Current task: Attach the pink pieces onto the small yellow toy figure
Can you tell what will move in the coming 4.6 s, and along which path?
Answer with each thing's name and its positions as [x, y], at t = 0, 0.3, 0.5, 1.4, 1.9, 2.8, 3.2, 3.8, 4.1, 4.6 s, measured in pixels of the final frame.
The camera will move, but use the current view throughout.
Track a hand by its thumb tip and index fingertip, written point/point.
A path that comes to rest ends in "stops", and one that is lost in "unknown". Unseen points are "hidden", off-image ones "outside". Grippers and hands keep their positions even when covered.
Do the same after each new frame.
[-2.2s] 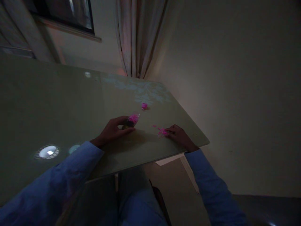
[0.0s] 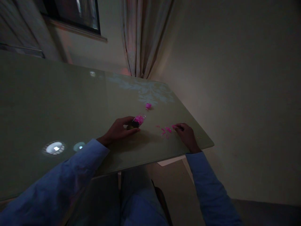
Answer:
small clear jar with yellow, black and pink layers: [136, 123] [137, 123] [137, 124] [139, 126] [139, 126] [137, 123] [137, 122] [139, 123] [140, 122] [141, 141]
pinch of pink paper bits: [173, 127] [172, 124] [168, 121] [146, 122] [145, 123] hidden hidden hidden hidden hidden
right hand: [174, 126]/[174, 127] [171, 124]/[172, 125] [167, 120]/[167, 122] [147, 120]/[148, 122] [145, 123]/[148, 121] [146, 116]/[150, 114] [140, 129]/[149, 107] [136, 127]/[141, 117] [136, 125]/[139, 118] [139, 145]/[139, 134]

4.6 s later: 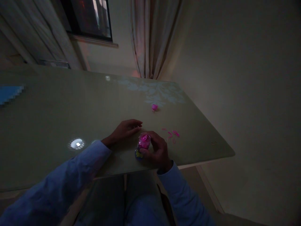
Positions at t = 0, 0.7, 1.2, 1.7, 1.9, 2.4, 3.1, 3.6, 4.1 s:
small clear jar with yellow, black and pink layers: [143, 145] [145, 147] [146, 147] [145, 147] [145, 147] [145, 147] [145, 147] [148, 141] [152, 132]
few pink paper scraps: [169, 134] [169, 134] [169, 134] [169, 134] [169, 133] [170, 133] [168, 132] [161, 117] [153, 121]
left hand: [141, 128]/[141, 125] [162, 131]/[162, 133] [167, 137]/[166, 138] [166, 142]/[168, 142] [165, 141]/[166, 142] [170, 138]/[170, 135] [167, 133]/[166, 135] [164, 118]/[158, 121] [153, 121]/[151, 124]
right hand: [140, 150]/[141, 137] [139, 157]/[142, 140] [139, 156]/[142, 139] [138, 156]/[142, 139] [139, 156]/[141, 139] [138, 156]/[142, 139] [138, 156]/[142, 139] [144, 147]/[147, 136] [148, 133]/[151, 126]

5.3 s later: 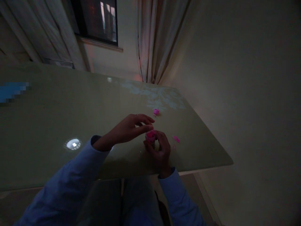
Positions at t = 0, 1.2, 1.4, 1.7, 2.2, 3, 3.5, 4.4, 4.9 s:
left hand: [154, 128]/[152, 130] [155, 132]/[154, 132] [154, 131]/[155, 131] [152, 136]/[158, 132] [153, 143]/[155, 139] [155, 140]/[155, 134] [156, 144]/[153, 138] [152, 147]/[159, 121] [147, 151]/[151, 126]

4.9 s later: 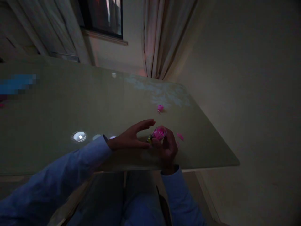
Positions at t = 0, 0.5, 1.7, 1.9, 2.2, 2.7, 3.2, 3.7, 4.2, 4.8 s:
small clear jar with yellow, black and pink layers: [157, 136] [153, 132] [149, 127] [149, 126] [150, 126] [150, 127] [150, 126] [151, 128] [152, 130] [152, 131]
small clump of pink paper bits: [181, 136] [181, 136] [181, 136] [181, 136] [181, 136] [180, 136] [184, 136] [175, 127] [161, 125] [155, 129]
left hand: [151, 147]/[155, 122] [152, 141]/[153, 131] [149, 135]/[150, 126] [149, 135]/[150, 126] [149, 135]/[150, 127] [149, 135]/[150, 127] [149, 136]/[150, 127] [148, 136]/[149, 127] [149, 136]/[150, 128] [149, 138]/[151, 129]
right hand: [154, 138]/[159, 129] [155, 137]/[162, 126] [182, 143]/[181, 146] [185, 142]/[183, 144] [186, 140]/[185, 139] [181, 137]/[182, 138] [184, 134]/[184, 137] [176, 126]/[175, 130] [165, 124]/[167, 129] [157, 127]/[162, 131]

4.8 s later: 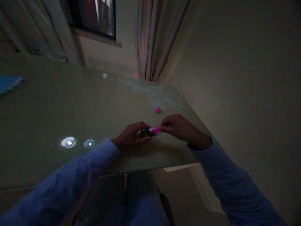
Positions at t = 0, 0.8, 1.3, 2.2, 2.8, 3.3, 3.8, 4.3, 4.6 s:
small clear jar with yellow, black and pink layers: [152, 132] [149, 131] [149, 126] [153, 134] [154, 143] [156, 142] [158, 142] [159, 137] [159, 134]
tiny pink paper scrap: [175, 135] [175, 135] [175, 135] [175, 135] [175, 135] [175, 135] [170, 127] [162, 114] [163, 121]
left hand: [150, 138]/[150, 130] [149, 137]/[149, 129] [149, 134]/[149, 126] [146, 125]/[146, 123] [153, 128]/[156, 125] [169, 134]/[173, 135] [168, 132]/[170, 133] [159, 115]/[157, 116] [158, 121]/[159, 122]
right hand: [157, 128]/[162, 132] [154, 127]/[158, 124] [160, 120]/[160, 113] [152, 135]/[154, 129] [151, 148]/[152, 137] [151, 150]/[153, 140] [153, 148]/[155, 136] [156, 140]/[158, 132] [154, 137]/[157, 130]

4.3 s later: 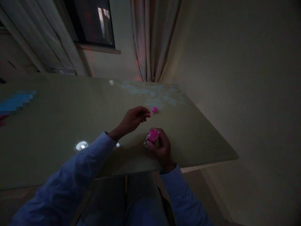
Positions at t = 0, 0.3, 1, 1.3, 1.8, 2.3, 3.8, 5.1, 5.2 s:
tiny pink paper scrap: [150, 114] [148, 121] [145, 127] hidden hidden hidden hidden hidden hidden
left hand: [150, 116]/[149, 116] [147, 121]/[149, 122] [147, 126]/[148, 127] [146, 127]/[150, 130] [145, 128]/[151, 130] [148, 142]/[151, 134] [147, 137]/[150, 129] [144, 151]/[141, 115] [146, 150]/[147, 121]

